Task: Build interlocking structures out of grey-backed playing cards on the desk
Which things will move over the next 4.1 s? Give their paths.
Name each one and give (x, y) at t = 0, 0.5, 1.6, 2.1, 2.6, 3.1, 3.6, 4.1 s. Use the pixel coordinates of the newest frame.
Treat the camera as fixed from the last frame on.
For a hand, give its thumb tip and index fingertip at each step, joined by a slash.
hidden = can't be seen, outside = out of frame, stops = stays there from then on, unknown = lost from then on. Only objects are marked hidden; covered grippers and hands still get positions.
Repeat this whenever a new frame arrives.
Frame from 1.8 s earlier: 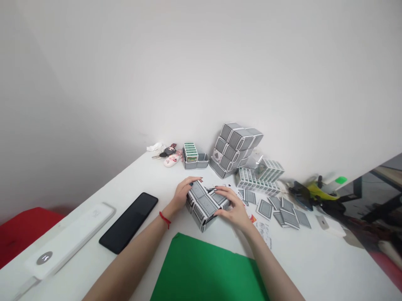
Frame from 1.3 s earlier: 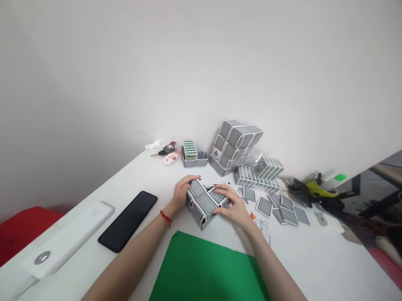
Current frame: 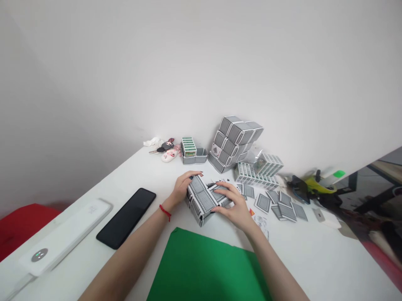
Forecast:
right hand: (213, 210)/(214, 193) (213, 209)/(214, 193) (212, 208)/(213, 192) (213, 209)/(211, 198) (209, 214)/(205, 210) (209, 214)/(205, 210) (205, 218)/(200, 212) (203, 218)/(200, 207)

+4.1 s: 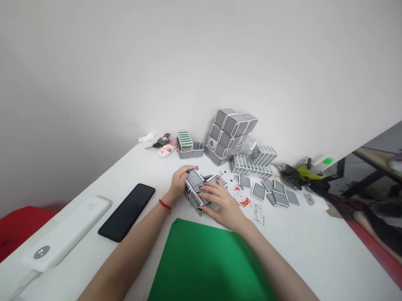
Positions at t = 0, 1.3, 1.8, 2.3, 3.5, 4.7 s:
right hand: (202, 207)/(198, 198) (199, 204)/(191, 192) (198, 201)/(192, 191) (194, 197)/(193, 191) (202, 202)/(195, 194) (209, 213)/(207, 218)

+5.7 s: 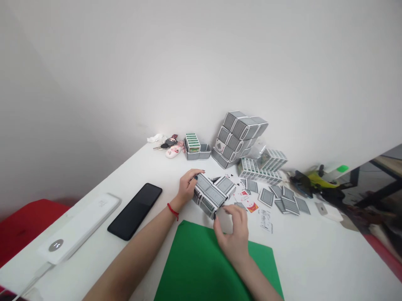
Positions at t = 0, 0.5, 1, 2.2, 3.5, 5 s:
right hand: (220, 217)/(221, 210) (219, 215)/(214, 205) (220, 214)/(213, 206) (207, 204)/(203, 195) (204, 202)/(201, 189) (205, 209)/(200, 201)

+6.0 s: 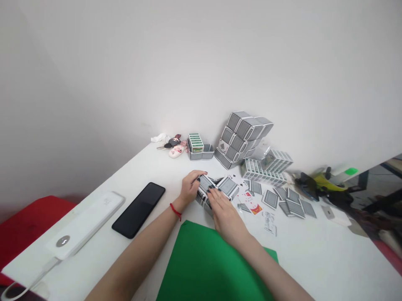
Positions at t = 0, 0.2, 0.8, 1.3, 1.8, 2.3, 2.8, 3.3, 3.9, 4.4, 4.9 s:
right hand: (219, 211)/(206, 195) (220, 211)/(205, 195) (217, 209)/(211, 196) (215, 206)/(210, 196) (217, 204)/(209, 190) (213, 202)/(209, 191) (214, 204)/(209, 195) (218, 219)/(214, 213) (210, 222)/(211, 210) (211, 218)/(209, 211) (221, 218)/(218, 218)

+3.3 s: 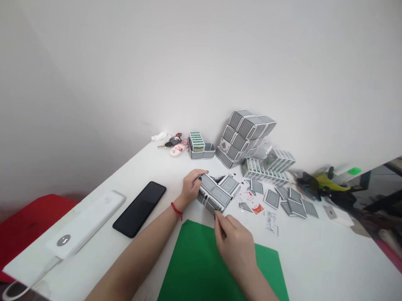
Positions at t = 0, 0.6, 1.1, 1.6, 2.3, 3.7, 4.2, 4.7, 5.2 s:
left hand: (199, 181)/(208, 175) (199, 181)/(207, 175) (199, 181)/(208, 176) (198, 181)/(207, 175) (198, 180)/(207, 174) (198, 180)/(207, 175) (197, 181)/(206, 175) (199, 183)/(205, 174) (203, 195)/(206, 191)
right hand: (219, 219)/(215, 212) (211, 221)/(212, 210) (212, 217)/(210, 210) (222, 218)/(220, 218) (221, 217)/(218, 217) (223, 217)/(220, 214) (214, 213)/(210, 199) (224, 208)/(221, 198) (228, 206)/(232, 203)

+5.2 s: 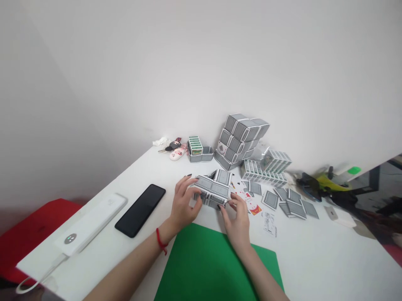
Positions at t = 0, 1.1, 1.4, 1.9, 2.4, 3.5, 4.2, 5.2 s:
left hand: (199, 196)/(203, 192) (205, 203)/(209, 199) (205, 205)/(209, 199) (205, 207)/(208, 202) (203, 207)/(207, 204) (193, 194)/(194, 196) (192, 192)/(191, 186) (201, 200)/(205, 188)
right hand: (224, 207)/(229, 204) (229, 211)/(225, 208) (228, 213)/(225, 208) (224, 211)/(219, 200) (225, 211)/(219, 201) (225, 212)/(221, 200) (218, 209)/(229, 192) (231, 203)/(235, 195)

